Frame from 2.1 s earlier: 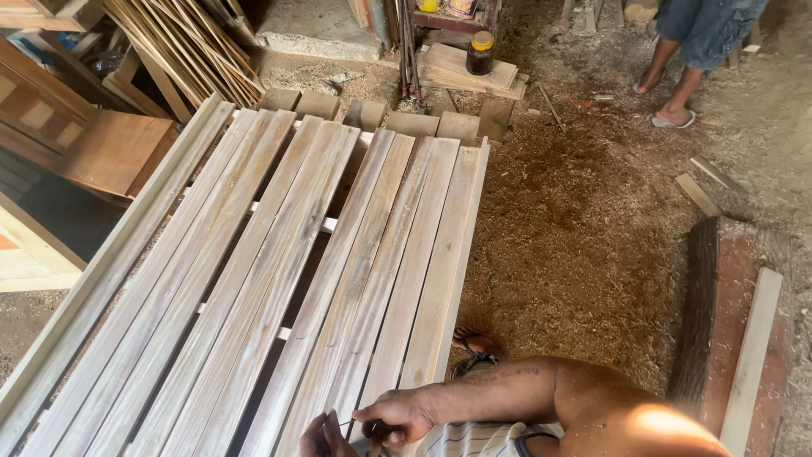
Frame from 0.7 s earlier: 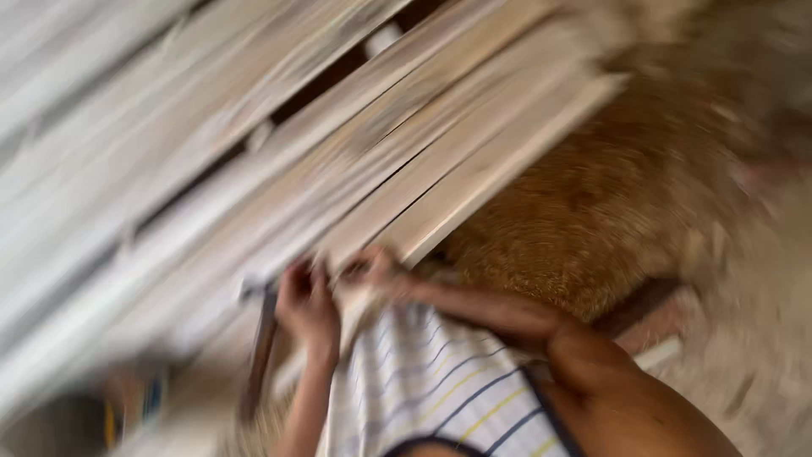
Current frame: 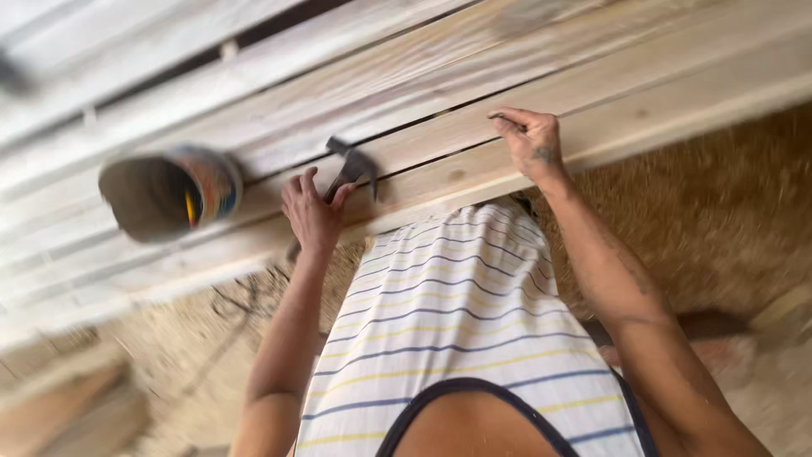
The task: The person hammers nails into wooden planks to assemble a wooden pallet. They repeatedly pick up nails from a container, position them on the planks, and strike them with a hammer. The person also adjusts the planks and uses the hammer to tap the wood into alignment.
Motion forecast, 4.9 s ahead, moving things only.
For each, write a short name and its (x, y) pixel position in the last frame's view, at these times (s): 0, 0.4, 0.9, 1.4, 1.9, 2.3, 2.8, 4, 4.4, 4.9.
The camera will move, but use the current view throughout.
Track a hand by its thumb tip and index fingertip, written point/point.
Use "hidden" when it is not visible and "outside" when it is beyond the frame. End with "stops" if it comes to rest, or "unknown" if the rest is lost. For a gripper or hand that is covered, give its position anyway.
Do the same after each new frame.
claw hammer with wooden handle: (337, 188) (372, 192) (416, 163) (403, 156) (460, 162) (473, 135) (496, 82) outside (510, 73) (500, 98)
handful of nails: (505, 121) (464, 128) (463, 133) (511, 122) (582, 125) (593, 109) outside outside (635, 20) (608, 69)
left hand: (349, 188)/(317, 175) (390, 206)/(387, 208) (427, 187)/(417, 182) (418, 173)/(406, 180) (471, 178)/(461, 190) (481, 159)/(470, 174) (503, 109)/(487, 128) outside (512, 102)/(495, 113) (498, 130)/(488, 133)
right hand: (493, 120)/(491, 112) (460, 126)/(454, 123) (457, 127)/(466, 135) (502, 105)/(490, 109) (580, 118)/(572, 114) (594, 98)/(585, 97) outside outside outside (606, 72)/(597, 61)

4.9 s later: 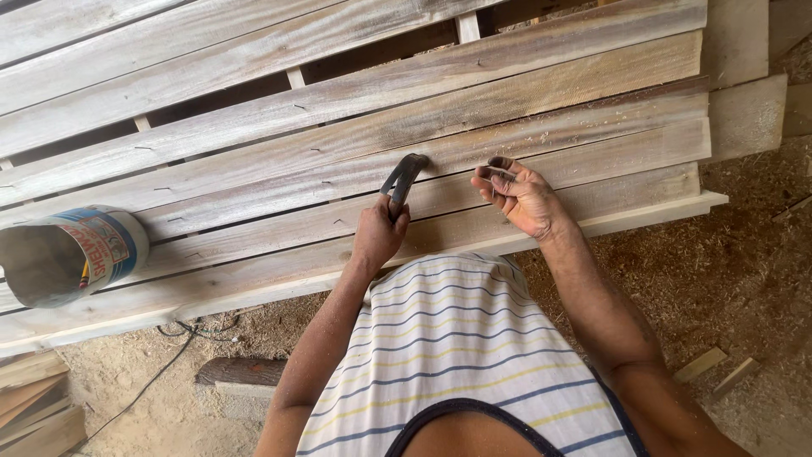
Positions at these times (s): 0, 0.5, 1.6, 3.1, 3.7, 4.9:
claw hammer with wooden handle: (400, 190) (418, 190) (431, 155) (455, 153) (443, 165) (468, 163)
handful of nails: (499, 174) (472, 181) (493, 107) (467, 187) (468, 196) (506, 141)
left hand: (405, 211)/(397, 211) (435, 212)/(425, 216) (450, 173)/(428, 184) (461, 182)/(461, 173) (457, 186)/(454, 183) (465, 185)/(451, 182)
right hand: (496, 177)/(490, 165) (471, 178)/(468, 171) (487, 97)/(487, 97) (479, 153)/(451, 177) (474, 185)/(468, 193) (496, 135)/(497, 141)

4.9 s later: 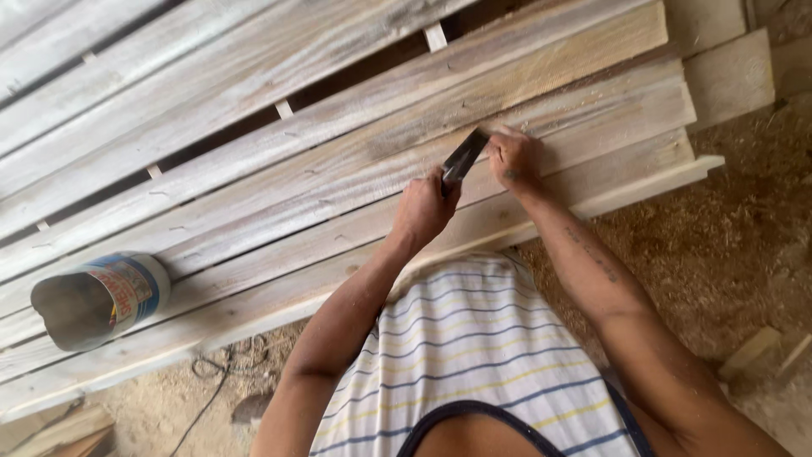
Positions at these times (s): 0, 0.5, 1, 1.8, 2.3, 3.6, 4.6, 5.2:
claw hammer with wooden handle: (458, 165) (418, 205) (410, 216) (434, 200) (471, 197) (468, 142) (558, 81) (592, 17)
handful of nails: (495, 140) (505, 183) (524, 186) (505, 170) (507, 171) (528, 235) (671, 39) outside
left hand: (458, 187)/(444, 186) (426, 223)/(414, 224) (416, 235)/(405, 240) (435, 223)/(422, 229) (464, 217)/(451, 214) (468, 169)/(444, 185) (559, 126)/(544, 146) (586, 73)/(561, 87)
right hand: (484, 135)/(487, 141) (509, 167)/(498, 162) (527, 178)/(522, 173) (491, 168)/(489, 168) (495, 166)/(488, 169) (528, 236)/(524, 228) (660, 33)/(656, 31) outside

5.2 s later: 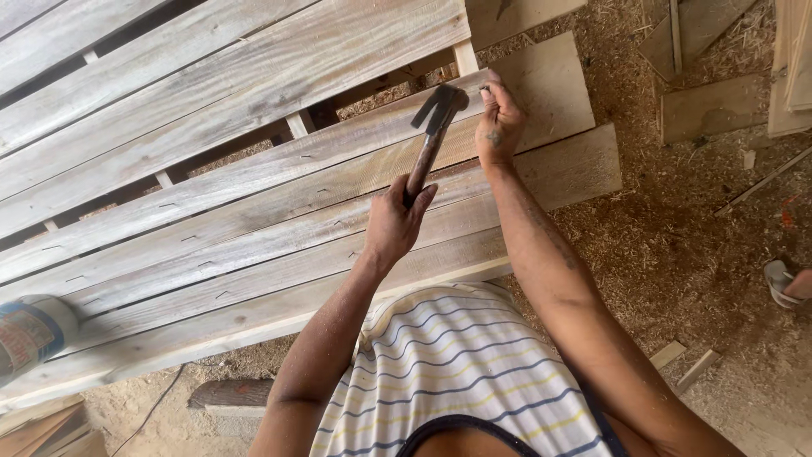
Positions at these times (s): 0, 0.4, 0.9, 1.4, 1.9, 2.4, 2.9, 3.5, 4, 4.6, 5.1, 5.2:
claw hammer with wooden handle: (428, 146) (453, 128) (397, 190) (287, 299) (289, 303) (289, 303) (289, 303) (296, 283) (293, 286) (283, 295) stops
cut plastic nail container with blue label: (32, 336) (32, 336) (32, 336) (32, 336) (32, 336) (41, 304) (264, 218) stops
handful of nails: (487, 89) hidden hidden hidden hidden hidden hidden hidden hidden (266, 216) (264, 239) (266, 244)
left hand: (434, 187)/(420, 191) (445, 170)/(432, 170) (391, 222)/(380, 214) (312, 297)/(296, 308) (63, 344)/(29, 344) (99, 328)/(102, 328) (275, 262)/(274, 253) (301, 295)/(294, 285) (296, 298)/(294, 290) (281, 304)/(278, 294) (239, 268)/(218, 245) (251, 265)/(243, 246)
right hand: (486, 76)/(482, 63) (484, 79)/(471, 84) (478, 82)/(476, 59) (529, 82)/(530, 62) (517, 174)/(515, 159) (456, 189)/(453, 175) (243, 219)/(237, 213) (313, 177)/(305, 157) (311, 180)/(304, 166) (264, 216)/(261, 212) (264, 238)/(264, 238) (265, 245)/(267, 245)

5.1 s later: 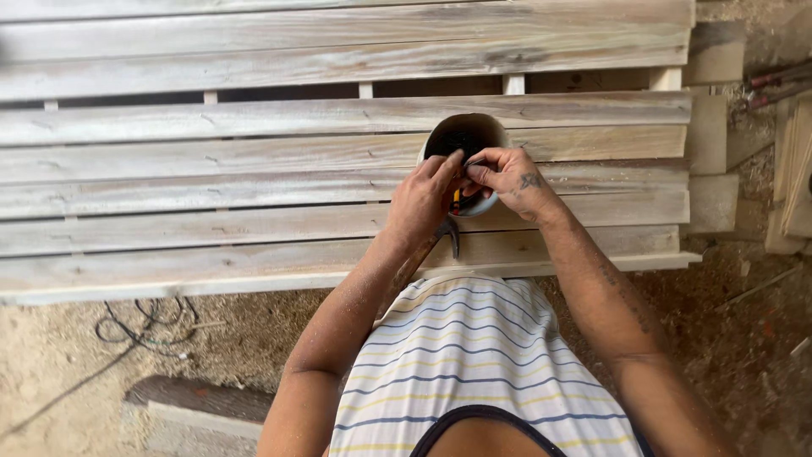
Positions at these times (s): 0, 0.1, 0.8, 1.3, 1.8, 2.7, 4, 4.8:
claw hammer with wooden handle: (426, 248) (426, 248) (426, 248) (426, 248) (426, 248) hidden (445, 225) (390, 259)
handful of nails: (466, 171) (470, 175) (478, 182) (477, 187) (486, 190) (502, 194) (519, 231) (576, 236)
left hand: (454, 184)/(459, 150) (457, 187)/(468, 163) (453, 168)/(453, 166) (447, 173)/(452, 170) (527, 156)/(530, 150) (495, 187)/(497, 192) (480, 234)/(474, 239) (459, 251)/(437, 239)
right hand: (470, 169)/(464, 171) (473, 174)/(467, 177) (484, 186)/(479, 177) (482, 194)/(473, 187) (489, 196)/(483, 185) (505, 200)/(506, 186) (529, 216)/(517, 217) (575, 232)/(571, 232)

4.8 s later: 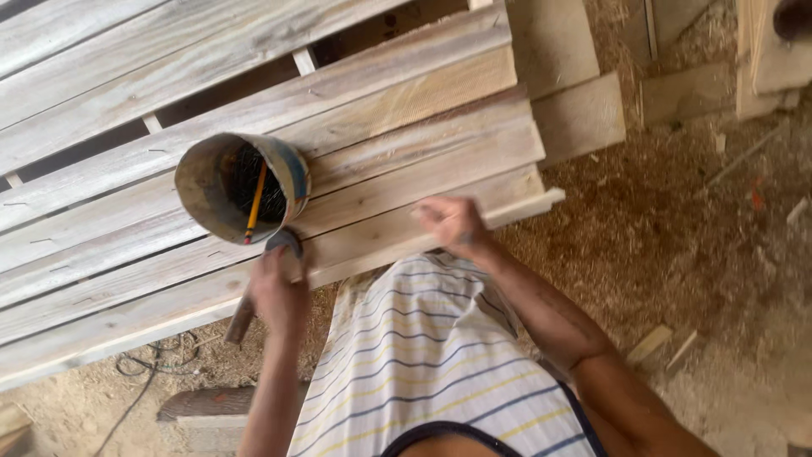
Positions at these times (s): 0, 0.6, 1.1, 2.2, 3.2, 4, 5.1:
claw hammer with wooden handle: (268, 279) (339, 264) (480, 121) (399, 194) (405, 196) (488, 143) (422, 203)
handful of nails: (425, 212) (517, 75) (524, 89) (555, 114) (537, 116) (519, 116) (556, 161)
left hand: (314, 260)/(293, 253) (362, 278)/(358, 283) (480, 136)/(462, 131) (411, 208)/(401, 215) (422, 204)/(407, 214) (490, 159)/(473, 157) (432, 214)/(417, 219)
right hand: (420, 209)/(421, 209) (514, 73)/(512, 67) (509, 80)/(503, 82) (551, 120)/(546, 114) (533, 114)/(532, 111) (519, 109)/(518, 93) (558, 152)/(549, 148)

